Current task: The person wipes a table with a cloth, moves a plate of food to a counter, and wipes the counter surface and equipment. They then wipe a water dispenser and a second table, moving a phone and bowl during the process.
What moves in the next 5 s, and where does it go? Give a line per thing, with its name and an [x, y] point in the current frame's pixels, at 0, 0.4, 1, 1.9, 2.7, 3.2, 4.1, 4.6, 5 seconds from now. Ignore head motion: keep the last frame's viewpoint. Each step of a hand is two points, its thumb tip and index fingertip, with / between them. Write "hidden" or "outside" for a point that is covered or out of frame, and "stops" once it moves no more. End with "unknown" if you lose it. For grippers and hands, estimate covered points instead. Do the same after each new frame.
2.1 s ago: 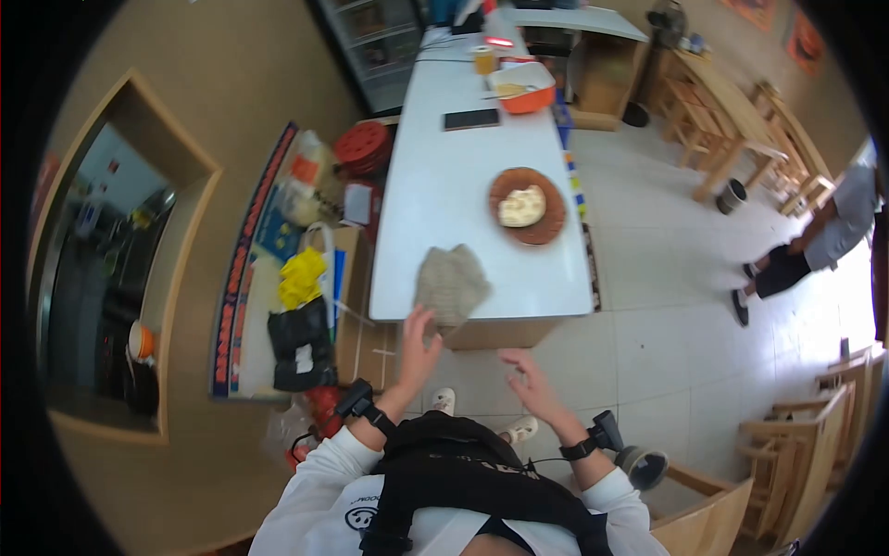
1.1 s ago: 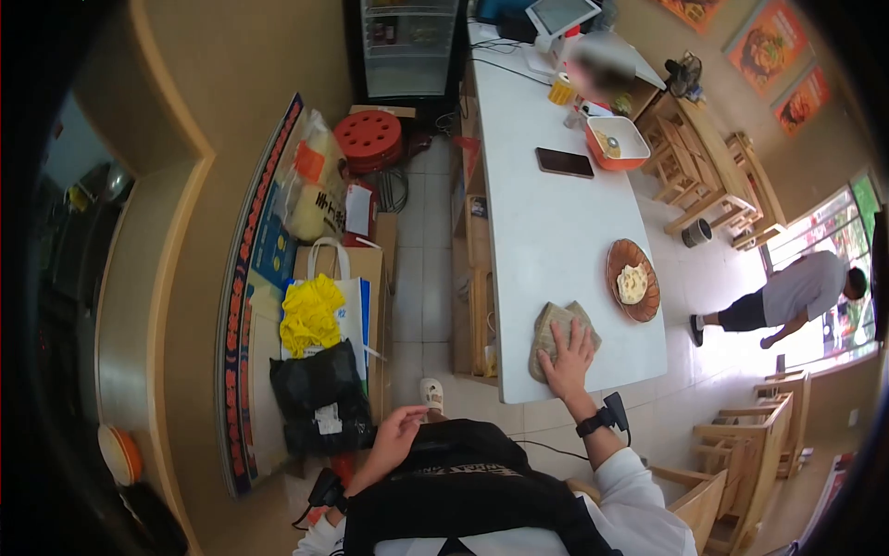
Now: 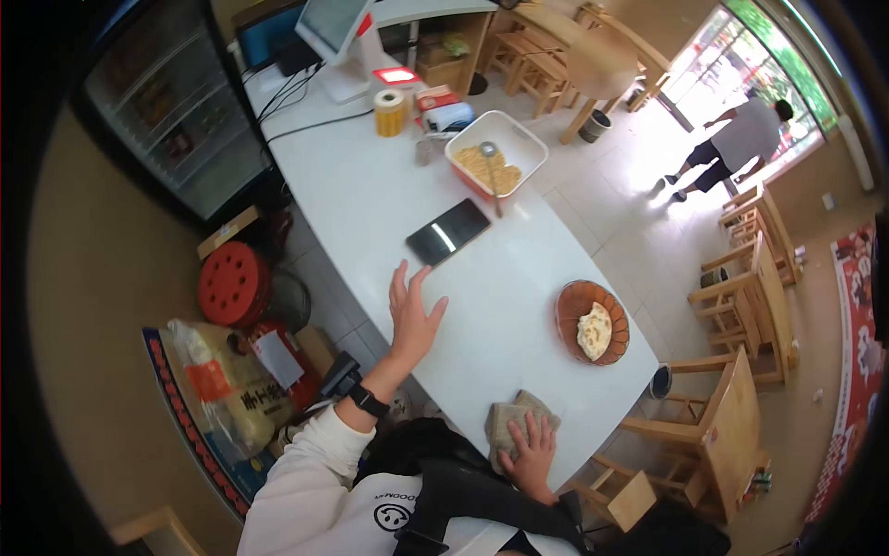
grey-beige cleaning cloth: [520, 425] [520, 408] [467, 292] [390, 152] [346, 154] [447, 256] [328, 85] [284, 96] [312, 99]
black smartphone: [447, 232] [450, 232] [394, 245] [287, 128] [296, 135] [378, 175] stops
bunch of black monitor cables: [285, 95] [285, 95] [285, 95] [285, 95] [285, 95] [285, 95] [291, 89] [272, 62] [280, 69]
left hand: [443, 301]/[426, 271] [442, 275]/[426, 229] [355, 265]/[372, 225] [259, 148]/[274, 121] [268, 154]/[280, 122] [344, 187]/[363, 154] [268, 112]/[275, 99] [256, 78]/[259, 71] [257, 85]/[259, 80]
right hand: [501, 453]/[510, 424] [492, 431]/[511, 401] [439, 306]/[462, 275] [375, 165]/[394, 140] [340, 176]/[339, 153] [432, 277]/[452, 256] [324, 94]/[332, 79] [271, 112]/[276, 97] [304, 108]/[308, 98]

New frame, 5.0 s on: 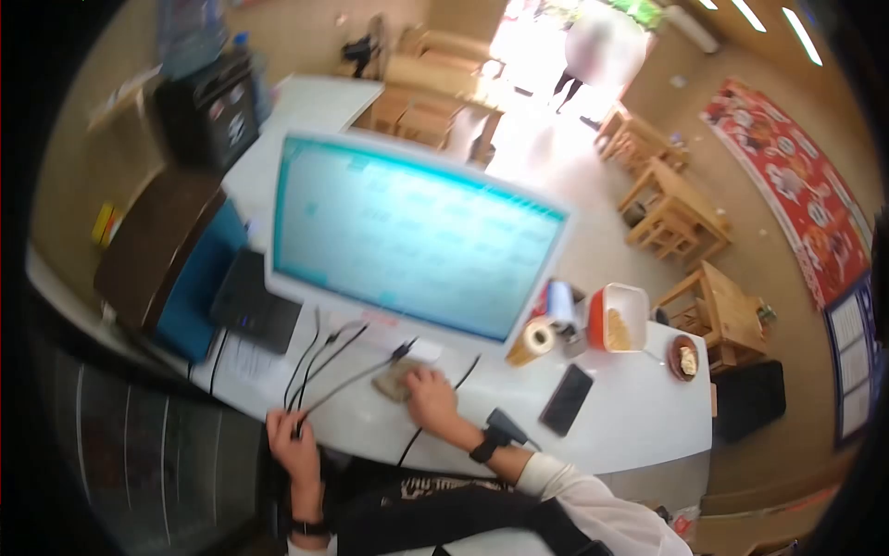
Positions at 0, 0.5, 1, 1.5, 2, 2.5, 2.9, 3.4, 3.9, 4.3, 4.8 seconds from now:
grey-beige cleaning cloth: [397, 381] [373, 456] [431, 377] [454, 435] [438, 388] [363, 450] [259, 418] [220, 403] [488, 426] [500, 460] [681, 413]
bunch of black monitor cables: [320, 378] [328, 371] [340, 378] [359, 392] stops
left hand: [303, 424]/[301, 416] [307, 423]/[305, 417] [331, 420]/[328, 420] [371, 440]/[367, 428] [433, 451]/[431, 438] [347, 456]/[358, 441] [278, 416]/[251, 421] [229, 407]/[221, 406] [471, 479]/[459, 438] [523, 449]/[531, 438] [594, 449]/[592, 443]
right hand: [407, 401]/[395, 385] [389, 439]/[370, 433] [450, 392]/[440, 373] [473, 449]/[462, 433] [457, 400]/[450, 380] [484, 444]/[472, 441] [477, 462]/[470, 468] [471, 487]/[462, 488] [495, 461]/[485, 427] [517, 478]/[519, 457] [685, 427]/[691, 417]

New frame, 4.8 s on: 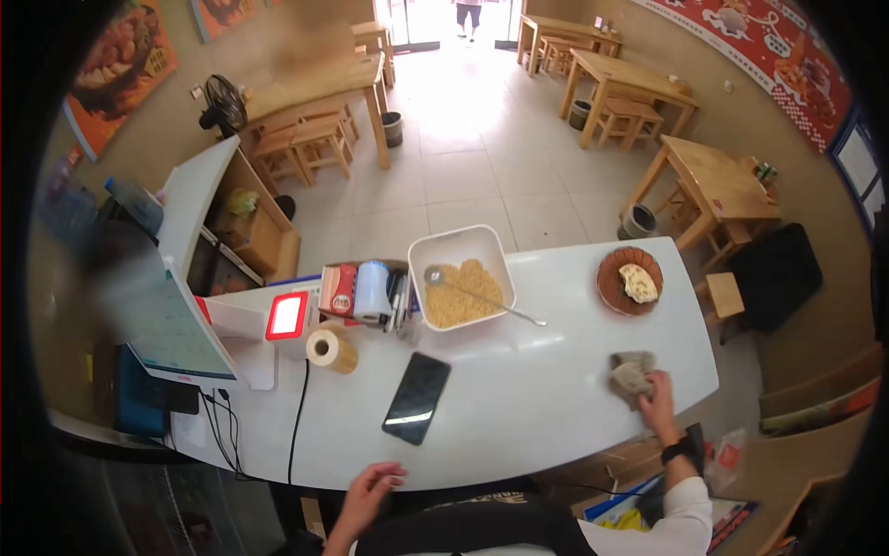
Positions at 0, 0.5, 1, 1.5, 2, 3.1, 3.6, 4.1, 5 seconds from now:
grey-beige cleaning cloth: [631, 377] [677, 358] [686, 346] [680, 285] [688, 291] [685, 209] [626, 152] [509, 53] [404, 254]
left hand: [391, 479]/[399, 467] [489, 460]/[495, 447] [557, 429]/[560, 418] [687, 396]/[684, 389] [696, 356]/[694, 347] [693, 281]/[686, 266] [652, 227]/[642, 219] [610, 229]/[610, 234] [516, 206]/[512, 217]
right hand: [642, 397]/[648, 381] [678, 380]/[687, 368] [677, 366]/[697, 348] [683, 301]/[688, 283] [689, 306]/[690, 293] [693, 210]/[679, 209] [628, 139]/[620, 149] [514, 43]/[503, 51] [390, 246]/[401, 249]

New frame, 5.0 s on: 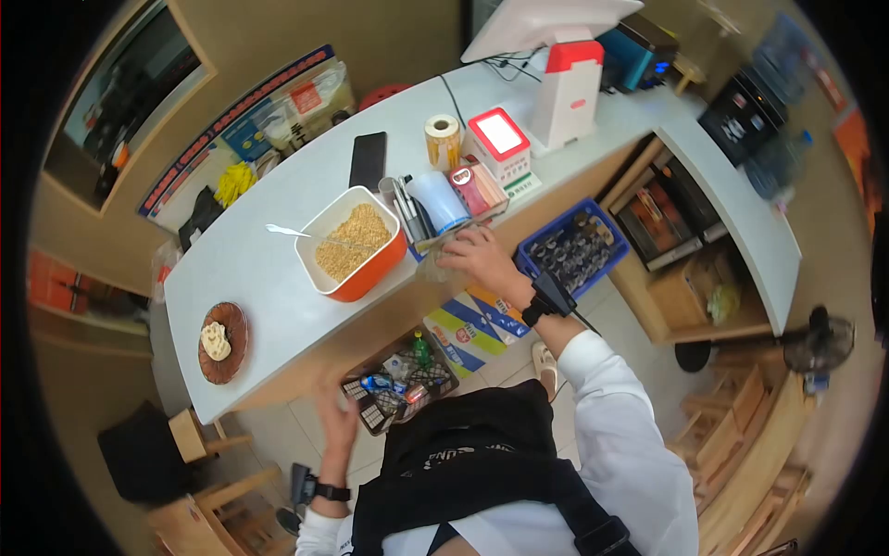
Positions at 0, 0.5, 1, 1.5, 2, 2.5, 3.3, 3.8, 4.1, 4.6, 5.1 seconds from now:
grey-beige cleaning cloth: [439, 260] [579, 161] [684, 134] [628, 264] [290, 350] [317, 405] outside outside stops
left hand: [346, 398]/[339, 369] [485, 221]/[470, 185] [474, 216]/[461, 185] [495, 341]/[485, 320] outside outside outside outside outside outside outside
right hand: [465, 268]/[445, 264] [598, 172]/[586, 158] [687, 148]/[691, 139] [628, 256]/[621, 261] [312, 362]/[292, 339] [312, 411]/[311, 404] outside outside stops

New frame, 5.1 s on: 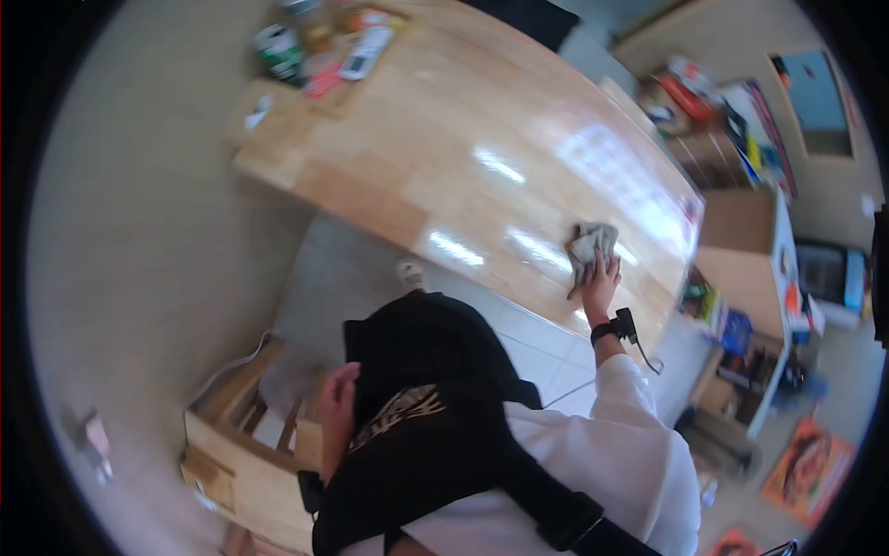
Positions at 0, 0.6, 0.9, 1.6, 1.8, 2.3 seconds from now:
grey-beige cleaning cloth: [590, 250] [427, 341] [305, 165] outside [479, 17] [339, 177]
left hand: [355, 385]/[360, 369] [279, 307]/[289, 296] [267, 291]/[274, 278] [319, 215]/[324, 169] [318, 217]/[325, 168] [312, 232]/[311, 192]
right hand: [592, 273]/[598, 256] [445, 348]/[443, 329] [331, 188]/[315, 170] outside [492, 39]/[483, 23] [344, 206]/[349, 184]

